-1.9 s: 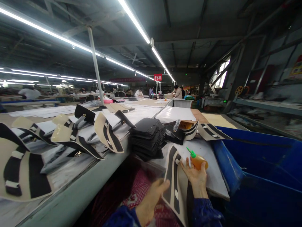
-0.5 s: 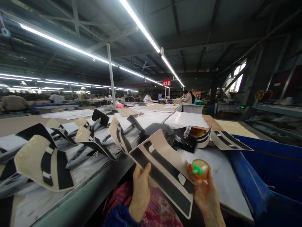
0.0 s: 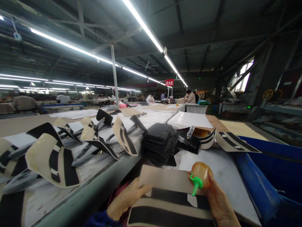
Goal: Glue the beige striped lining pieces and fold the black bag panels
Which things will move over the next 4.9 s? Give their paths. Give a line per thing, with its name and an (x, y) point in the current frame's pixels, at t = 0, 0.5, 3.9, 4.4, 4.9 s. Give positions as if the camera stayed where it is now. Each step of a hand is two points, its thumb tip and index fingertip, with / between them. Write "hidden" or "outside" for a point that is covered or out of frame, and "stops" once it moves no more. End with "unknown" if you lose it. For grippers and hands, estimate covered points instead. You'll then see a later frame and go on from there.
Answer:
amber glue bottle with green nozzle: (201, 175) (216, 161) (182, 189) (185, 186) (188, 183)
beige lining piece with black stripes: (171, 199) (174, 196) (171, 165) (170, 173) (167, 170)
left hand: (151, 184)/(150, 181) (148, 187)/(147, 186) (154, 173)/(158, 165) (152, 174)/(153, 168) (150, 173)/(153, 165)
right hand: (207, 171)/(197, 169) (222, 159)/(214, 156) (173, 198)/(186, 180) unknown

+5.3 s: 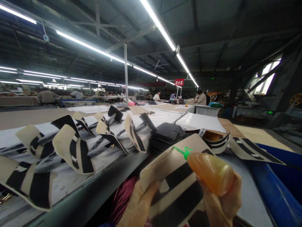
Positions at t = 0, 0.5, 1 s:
amber glue bottle with green nozzle: (210, 171) (221, 168) (211, 183)
beige lining piece with black stripes: (176, 180) (173, 185) (175, 187)
left hand: (156, 178)/(153, 173) (148, 185)/(147, 182) (149, 187)/(146, 183)
right hand: (194, 175)/(215, 168) (202, 165)/(228, 165) (200, 180)/(219, 172)

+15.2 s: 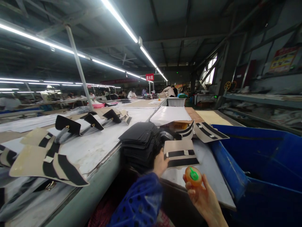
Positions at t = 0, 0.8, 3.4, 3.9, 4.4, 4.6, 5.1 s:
amber glue bottle with green nozzle: (193, 177) (193, 165) (162, 198) (165, 183) (171, 171) (173, 167) (175, 165)
beige lining piece with black stripes: (180, 153) (170, 171) (148, 181) (146, 189) (146, 184) (145, 191) (143, 193)
left hand: (170, 154)/(167, 149) (163, 167)/(164, 167) (129, 196)/(133, 185) (128, 195)/(129, 189) (126, 196)/(128, 186) (124, 196)/(125, 190) (120, 202)/(121, 194)
right hand: (199, 175)/(189, 172) (198, 165)/(195, 159) (149, 212)/(169, 174) (150, 195)/(173, 173) unknown

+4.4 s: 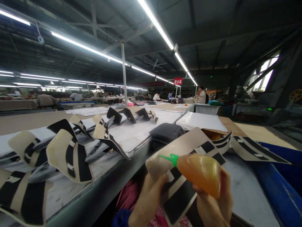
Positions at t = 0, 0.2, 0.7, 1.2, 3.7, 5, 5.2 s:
amber glue bottle with green nozzle: (210, 165) (212, 163) (214, 163) hidden (238, 172) (262, 177) (255, 178)
beige lining piece with black stripes: (182, 170) (179, 176) (178, 177) (174, 181) (177, 184) hidden hidden
left hand: (166, 172)/(164, 168) (163, 173)/(161, 171) (161, 176)/(158, 172) (157, 176)/(156, 174) (154, 179)/(152, 177) unknown

